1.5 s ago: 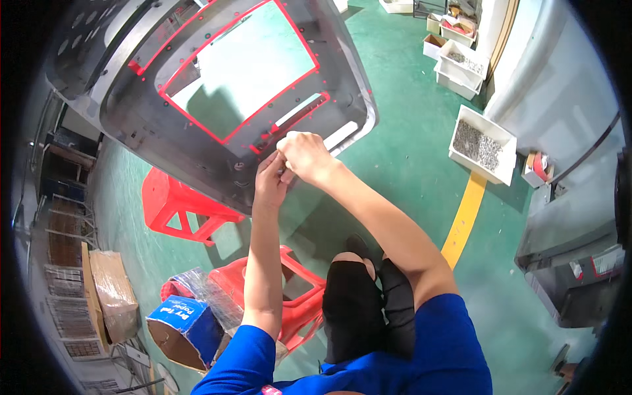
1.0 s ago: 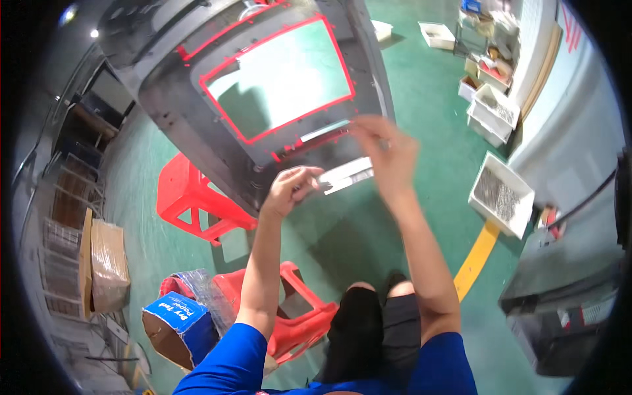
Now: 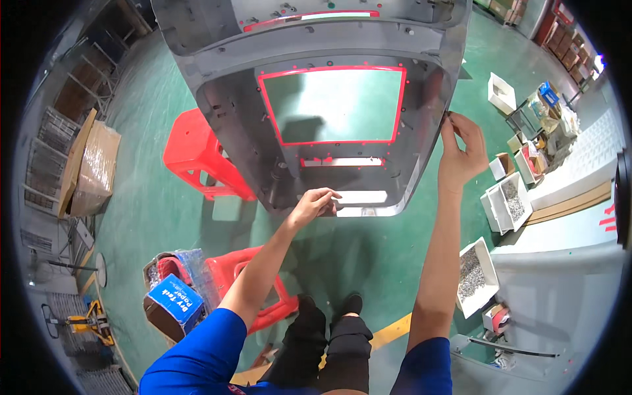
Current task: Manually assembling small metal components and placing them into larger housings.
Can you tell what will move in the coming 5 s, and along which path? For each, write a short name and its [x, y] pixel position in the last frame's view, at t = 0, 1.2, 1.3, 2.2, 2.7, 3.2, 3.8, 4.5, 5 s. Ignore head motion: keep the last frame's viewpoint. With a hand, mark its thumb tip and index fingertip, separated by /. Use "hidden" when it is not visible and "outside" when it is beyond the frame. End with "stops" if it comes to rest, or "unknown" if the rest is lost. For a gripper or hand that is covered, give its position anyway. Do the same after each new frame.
gray metal housing with red-taped windows: [321, 104] [336, 93] [336, 92] [310, 22] outside outside outside outside [319, 16]
handful of small metal caps: hidden [179, 366] hidden hidden hidden [149, 67] [155, 34] hidden hidden
left hand: [330, 193]/[339, 197] [170, 354]/[177, 356] [201, 367]/[205, 366] [207, 360]/[214, 356] [136, 288]/[137, 305] [153, 56]/[152, 55] [162, 23]/[157, 26] [218, 2]/outside outside

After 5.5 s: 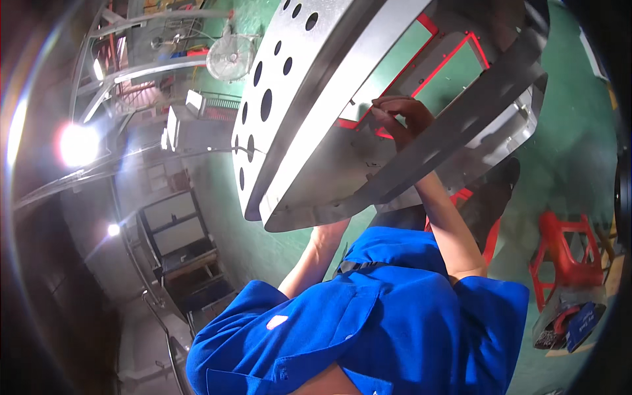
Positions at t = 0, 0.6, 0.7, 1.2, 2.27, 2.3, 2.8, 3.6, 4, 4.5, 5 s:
gray metal housing with red-taped windows: [380, 114] [388, 125] [389, 127] [404, 105] [438, 80] [438, 80] [438, 80] [412, 90] [406, 100] [402, 96] [383, 246]
handful of small metal caps: hidden hidden hidden [391, 256] [451, 276] [453, 278] [397, 239] [367, 208] [371, 212] [376, 222] [385, 280]
left hand: [311, 185]/[325, 172] [327, 194]/[336, 181] [334, 196]/[342, 188] [384, 237]/[401, 244] [449, 257]/[465, 269] [451, 259]/[465, 272] [384, 227]/[387, 225] [351, 200]/[354, 188] [355, 203]/[357, 192] [351, 214]/[365, 212] [361, 288]/[375, 260]
right hand: [375, 113]/[383, 107] [369, 105]/[370, 100] [373, 111]/[374, 105] [413, 224]/[414, 217] [459, 267]/[456, 260] [461, 269]/[458, 264] [463, 203]/[455, 197] [301, 66]/[291, 61] [301, 67]/[292, 68] [285, 65]/[283, 48] [381, 288]/[374, 285]

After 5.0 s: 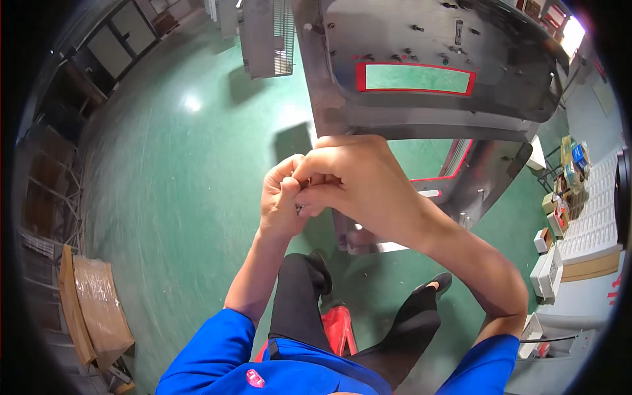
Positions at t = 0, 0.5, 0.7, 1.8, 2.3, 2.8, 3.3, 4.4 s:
gray metal housing with red-taped windows: [425, 118] [396, 150] [379, 157] [375, 175] [380, 175] [385, 174] [394, 170] [410, 160]
handful of small metal caps: [298, 205] [293, 195] [286, 194] [284, 199] [335, 236] [371, 260] [368, 246] hidden
left hand: [275, 176]/[308, 177] [294, 169]/[300, 153] [290, 171]/[294, 154] [289, 175]/[296, 161] [323, 240]/[333, 232] [372, 240]/[384, 234] [370, 228]/[379, 219] [372, 244]/[380, 225]
right hand: [307, 195]/[303, 182] [325, 26]/[323, 15] [313, 37]/[306, 26] [328, 180]/[323, 178] unknown

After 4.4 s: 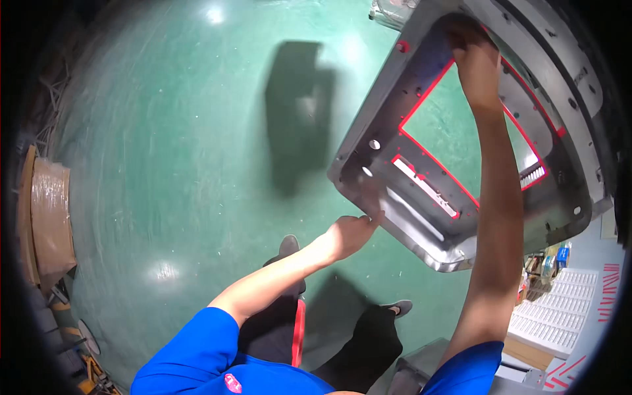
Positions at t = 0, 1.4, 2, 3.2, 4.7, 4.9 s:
gray metal housing with red-taped windows: [474, 138] [413, 133] [410, 146] stops
left hand: [359, 232]/[380, 210] [358, 213]/[360, 211] [387, 255]/[396, 244] outside [462, 392]/[471, 382] outside/[461, 394]
right hand: [456, 38]/[455, 25] [407, 24]/[408, 30] [386, 385]/[385, 382] outside unknown

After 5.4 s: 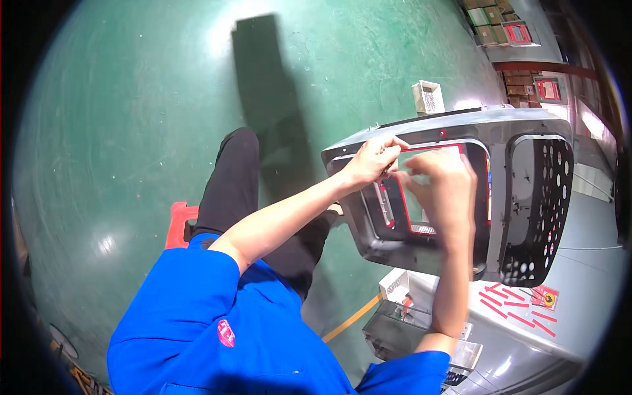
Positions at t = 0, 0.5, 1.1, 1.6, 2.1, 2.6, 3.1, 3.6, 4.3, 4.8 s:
gray metal housing with red-taped windows: [459, 193] [470, 184] [471, 203] [473, 206] [467, 238] [449, 235] [467, 225] [474, 239] [458, 216] [433, 217]
handful of small metal caps: [386, 168] [379, 190] hidden hidden [361, 230] [354, 211] [344, 217] [349, 239] hidden hidden
left hand: [400, 149]/[407, 151] [393, 171]/[405, 156] [394, 193]/[399, 172] [384, 216]/[391, 195] [378, 216]/[389, 196] [377, 200]/[386, 179] [364, 204]/[381, 182] [367, 226]/[387, 201] [358, 209]/[370, 193] [339, 194]/[351, 178]
right hand: [404, 174]/[417, 171] [391, 192]/[394, 188] [491, 224]/[500, 214] [494, 198]/[498, 199] [489, 213]/[498, 215] [374, 219]/[374, 213] [486, 227]/[487, 220] [519, 204]/[520, 200] [516, 211]/[518, 206] [515, 220]/[515, 212]

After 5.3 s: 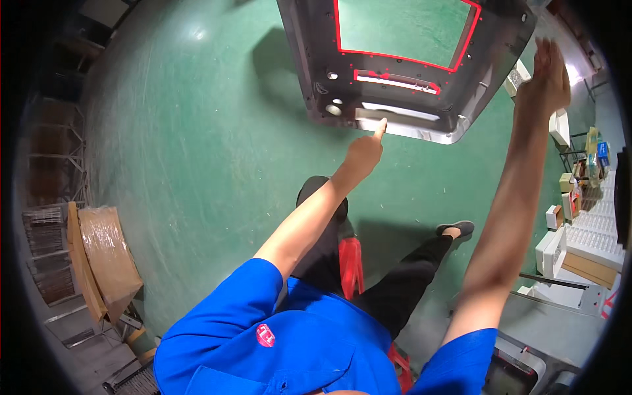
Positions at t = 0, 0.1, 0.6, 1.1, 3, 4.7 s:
gray metal housing with red-taped windows: [405, 54] [405, 53] [401, 56] [401, 61] [474, 233] [474, 233]
handful of small metal caps: hidden hidden hidden hidden [425, 369] [461, 379]
left hand: [372, 150]/[380, 118] [378, 154]/[388, 122] [386, 156]/[392, 128] [373, 142]/[379, 114] [438, 359]/[439, 365] [474, 378]/[482, 372]
right hand: [551, 50]/[550, 43] [546, 91]/[543, 84] [447, 171]/[445, 167] [422, 189]/[419, 185] [438, 381]/[440, 378] outside

